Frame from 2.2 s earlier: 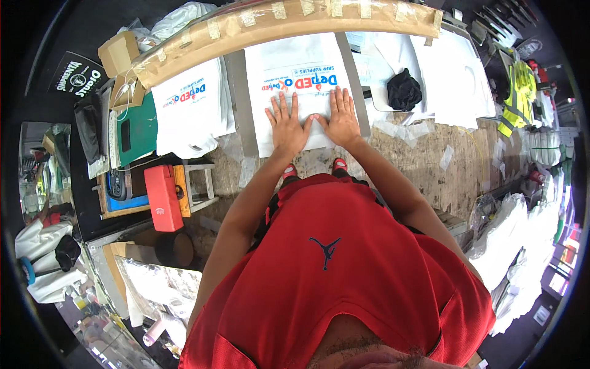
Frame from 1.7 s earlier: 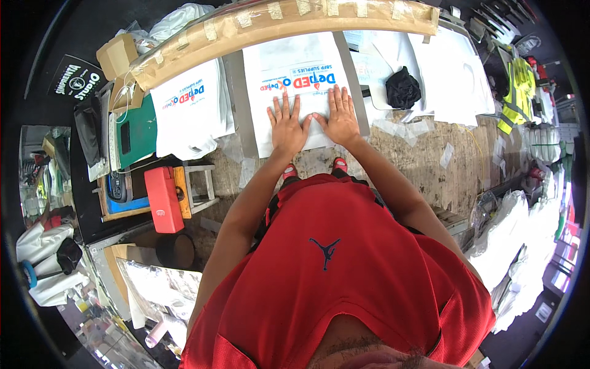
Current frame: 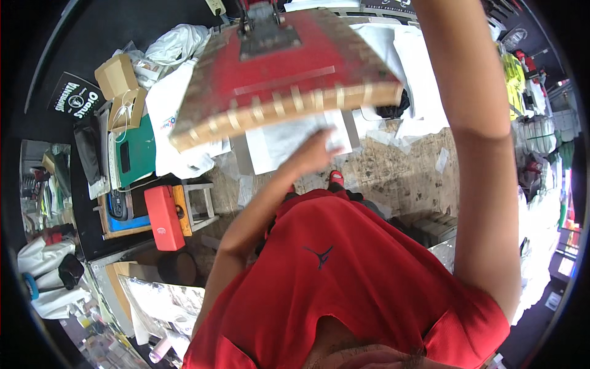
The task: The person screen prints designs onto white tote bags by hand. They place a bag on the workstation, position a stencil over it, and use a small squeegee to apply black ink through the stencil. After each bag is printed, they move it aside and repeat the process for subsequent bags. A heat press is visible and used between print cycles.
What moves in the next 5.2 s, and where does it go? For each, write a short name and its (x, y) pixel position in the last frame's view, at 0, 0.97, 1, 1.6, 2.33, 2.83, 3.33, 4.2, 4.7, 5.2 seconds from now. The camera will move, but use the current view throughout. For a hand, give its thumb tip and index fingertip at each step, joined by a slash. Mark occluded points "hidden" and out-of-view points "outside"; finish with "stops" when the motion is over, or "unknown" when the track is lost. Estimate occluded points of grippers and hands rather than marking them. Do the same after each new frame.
red heat press lid with handle: (284, 74) (293, 78) (296, 79) (287, 97) (306, 101) (304, 100) (289, 97) (308, 102) (312, 103) (316, 104)
left hand: (339, 149)/(335, 129) (310, 131)/(305, 103) (310, 129)/(305, 104) (277, 76)/(273, 71) (288, 78)/(276, 68) (288, 77)/(281, 71) (281, 77)/(277, 71) (294, 73)/(284, 65) unknown
right hand: outside (289, 139)/(287, 121) (289, 139)/(286, 123) (323, 180)/(325, 180) (302, 186)/(301, 181) (301, 183)/(302, 179) (305, 183)/(308, 180) (377, 242)/(357, 244) (369, 241)/(352, 245) (371, 226)/(364, 235)

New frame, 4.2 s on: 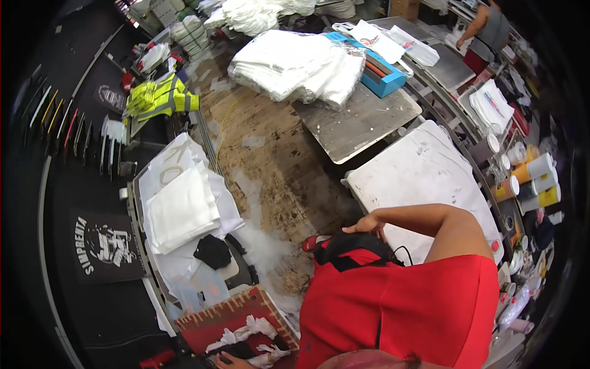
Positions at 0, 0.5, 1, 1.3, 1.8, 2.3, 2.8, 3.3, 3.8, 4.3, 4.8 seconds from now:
red heat press lid with handle: (240, 332) (240, 328) (239, 324) (239, 321) (238, 342) (239, 348) (239, 339) (246, 341) (240, 341) (245, 343) (228, 338)
right hand: (341, 228)/(353, 237) (343, 240)/(354, 246) (327, 245)/(341, 237) (294, 262)/(296, 250) (285, 341)/(280, 339) (273, 345)/(271, 341) (288, 344)/(272, 337) (295, 347)/(281, 337) (301, 348)/(286, 339) (291, 352)/(279, 339) (210, 292)/(210, 293)

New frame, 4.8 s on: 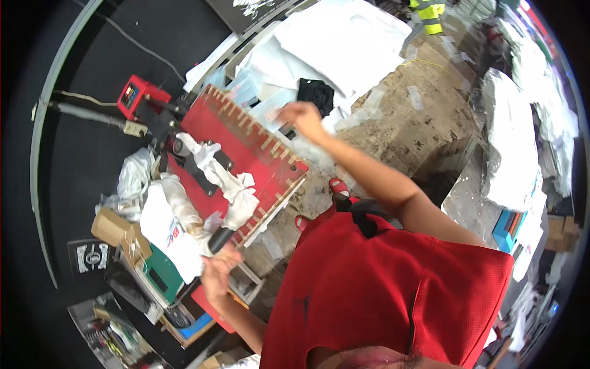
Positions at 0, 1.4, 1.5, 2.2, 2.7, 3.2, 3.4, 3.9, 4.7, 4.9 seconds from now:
black cloth: (316, 95) (312, 193) (288, 204) (247, 219) (244, 216) (242, 196) (267, 167) (238, 212) (239, 219) (271, 187)
red heat press lid with handle: (235, 161) (212, 182) stops
left hand: (200, 246)/(223, 240) (272, 254)/(276, 250) (273, 253)/(277, 249) (253, 257)/(259, 256) (240, 251)/(245, 252) (242, 246)/(247, 249) (240, 253)/(245, 255) (234, 235)/(239, 240) (242, 229)/(245, 236) (240, 234)/(242, 241)
right hand: (282, 120)/(280, 120) (311, 188)/(299, 179) (290, 204)/(276, 190) (233, 213)/(222, 207) (237, 214)/(228, 212) (252, 203)/(240, 201) (275, 176)/(262, 174) (237, 230)/(222, 220) (218, 215)/(214, 208) (239, 185)/(237, 178)

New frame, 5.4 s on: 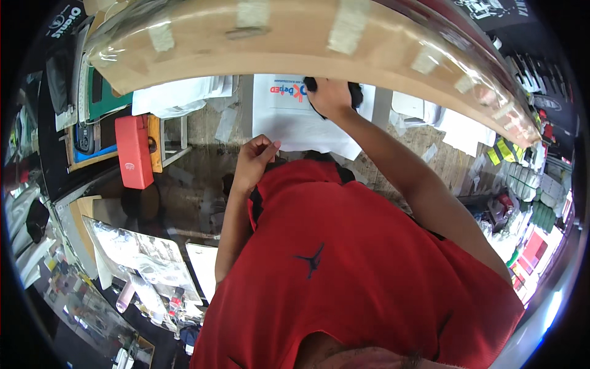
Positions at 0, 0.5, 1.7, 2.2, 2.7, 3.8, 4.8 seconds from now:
black cloth: (336, 96) (315, 92) (307, 101) (362, 127) (356, 126) (304, 106) (356, 91)
clear transfer film: (339, 90) (339, 90) (339, 90) (339, 90) (339, 90) (339, 90) (320, 79)
left hand: (279, 141)/(272, 152) (274, 140)/(266, 149) (275, 119)/(266, 102) (272, 119)/(265, 105) (272, 118)/(265, 105) (272, 119)/(269, 104) (275, 122)/(269, 107)
right hand: (302, 84)/(306, 68) (299, 62)/(304, 53) (288, 96)/(288, 80) (355, 112)/(353, 103) (342, 108)/(343, 101) (277, 107)/(277, 87) (331, 69)/(334, 62)

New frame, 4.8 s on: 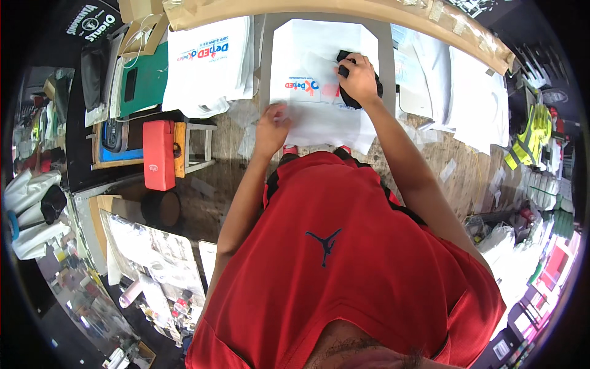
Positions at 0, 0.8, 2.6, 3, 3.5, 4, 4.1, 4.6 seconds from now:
white printed tote bag: (321, 85) (330, 85) (321, 90) (314, 88) (315, 90) (181, 132) (143, 131) (109, 76)
white printed tote bag: (206, 63) (206, 63) (206, 63) (206, 63) (208, 55) (187, 86) (199, 50) (200, 70)
black cloth: (358, 81) (397, 92) (409, 135) (418, 84) (424, 83) stops
clear transfer film: (327, 76) (379, 73) hidden hidden hidden hidden hidden hidden
left hand: (289, 116)/(284, 104) (285, 116)/(282, 104) (289, 133)/(285, 128) (261, 116)/(265, 117) (201, 94)/(203, 100) (180, 134)/(182, 140) (185, 125)/(187, 129) (193, 83)/(194, 90)
right hand: (338, 70)/(340, 63) (400, 66)/(406, 64) (418, 131)/(420, 129) (425, 74)/(433, 81) (358, 132)/(358, 128) (221, 134)/(208, 97) (175, 120)/(161, 85) (120, 40)/(125, 8)

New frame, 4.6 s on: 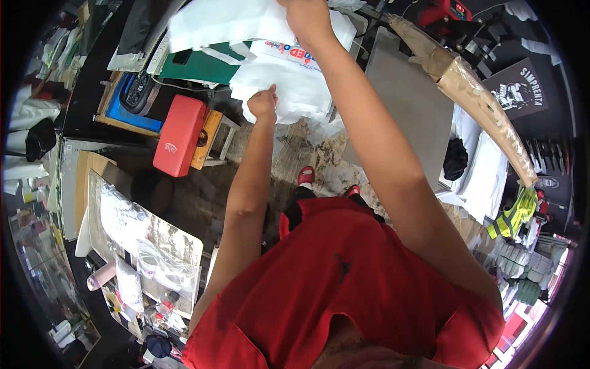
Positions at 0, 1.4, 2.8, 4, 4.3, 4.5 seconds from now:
white printed tote bag: (230, 20) (296, 58) (289, 68) stops
white printed tote bag: (288, 72) (214, 160) (396, 148) (410, 138) stops
red heat press lid with handle: (479, 101) (479, 101) (479, 101) (479, 101) (459, 109) (448, 113)
left hand: (273, 81)/(272, 88) (154, 193)/(159, 181) (352, 197)/(344, 203) unknown
right hand: outside (267, 99)/(280, 87) (423, 173)/(425, 167) (423, 169)/(426, 168) (417, 178)/(421, 179) (415, 170)/(416, 172)

